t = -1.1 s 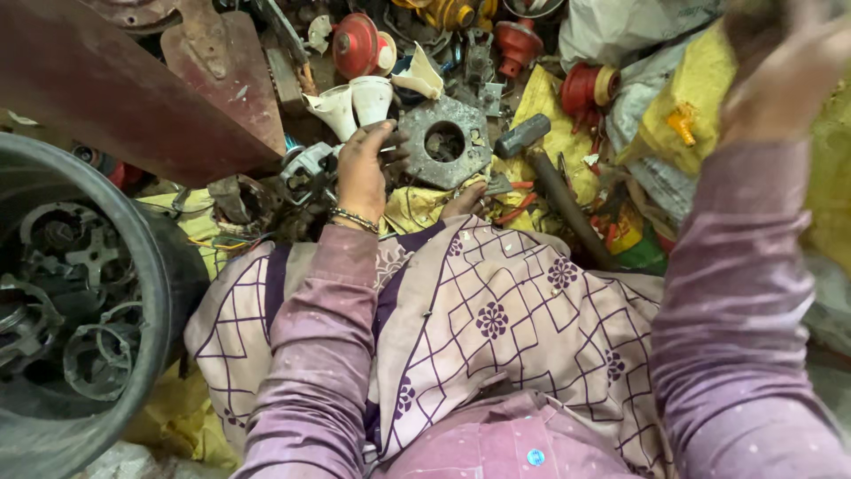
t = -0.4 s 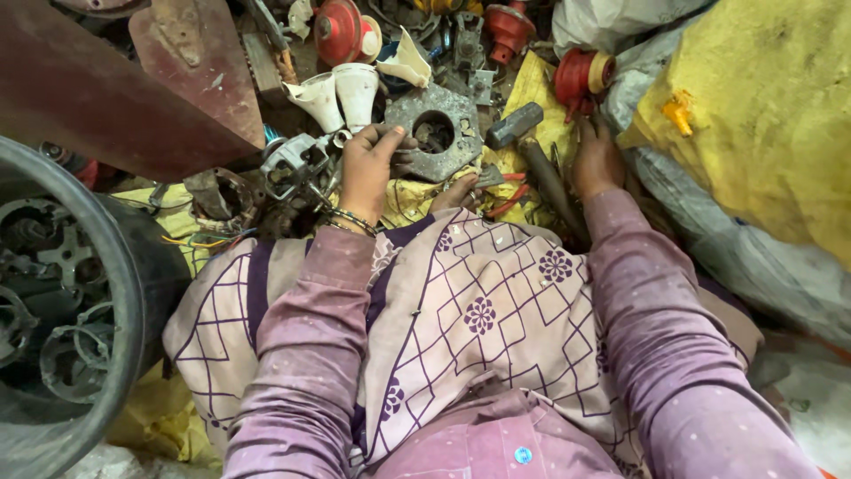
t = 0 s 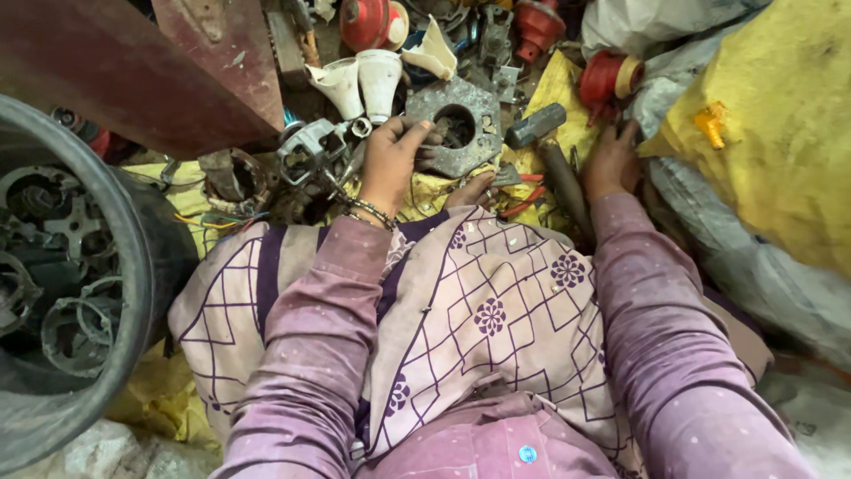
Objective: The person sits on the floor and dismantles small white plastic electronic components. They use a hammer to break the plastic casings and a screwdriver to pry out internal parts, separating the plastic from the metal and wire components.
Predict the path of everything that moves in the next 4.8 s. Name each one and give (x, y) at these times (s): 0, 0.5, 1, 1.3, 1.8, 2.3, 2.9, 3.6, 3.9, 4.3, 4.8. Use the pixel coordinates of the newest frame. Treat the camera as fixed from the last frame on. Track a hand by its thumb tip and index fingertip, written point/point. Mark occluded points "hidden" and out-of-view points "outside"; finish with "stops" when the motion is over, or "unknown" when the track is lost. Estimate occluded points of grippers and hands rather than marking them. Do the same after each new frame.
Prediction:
hammer with dark handle: (560, 173) (560, 173) (560, 173) (560, 173) (560, 173) (561, 171) (619, 181) stops
small square metal bearing part: hidden hidden hidden hidden hidden hidden hidden hidden (508, 164) (516, 118) (516, 118)
left hand: (424, 123)/(429, 129) (430, 128)/(436, 135) (431, 128)/(437, 135) (426, 119)/(441, 134) (421, 118)/(434, 136) (430, 124)/(439, 139) (432, 126)/(443, 142) stops
right hand: (599, 146)/(605, 122) (609, 145)/(610, 124) (597, 146)/(599, 136) (571, 133)/(580, 108) (612, 167)/(622, 156) (548, 165)/(573, 151) (553, 195)/(581, 183) (594, 131)/(595, 123) (506, 178)/(515, 148) (524, 182)/(515, 153) (518, 195)/(522, 180)

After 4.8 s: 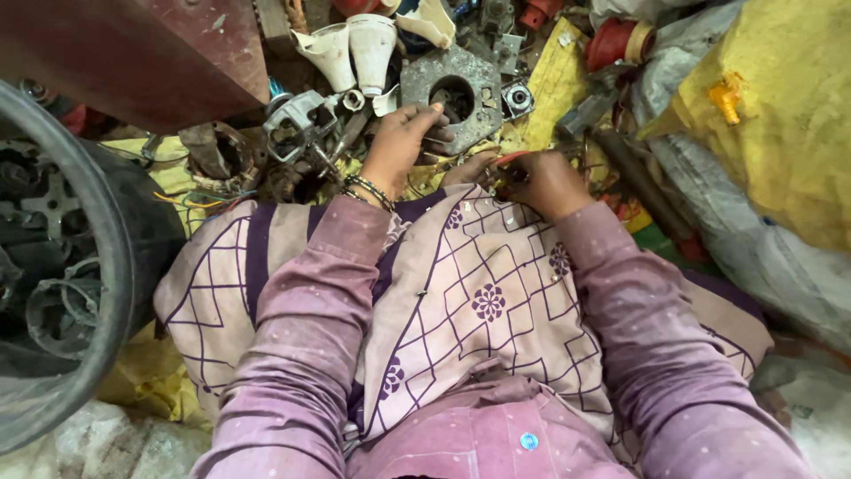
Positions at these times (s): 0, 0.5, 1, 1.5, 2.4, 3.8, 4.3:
hammer with dark handle: (630, 168) (621, 157) (620, 156) (620, 156) (620, 156) (640, 165) (649, 170)
red-handled pliers: (512, 162) (535, 161) stops
left hand: (435, 107)/(443, 123) (434, 108)/(442, 123) (416, 89)/(448, 120) (434, 102)/(444, 119) (435, 103)/(445, 120) (447, 85)/(470, 100) (435, 131)/(446, 108)
right hand: (518, 177)/(522, 162) (599, 180)/(613, 175) (573, 157)/(581, 132) (591, 186)/(604, 154) (599, 199)/(615, 185) (650, 218)/(650, 198) (592, 199)/(599, 186)

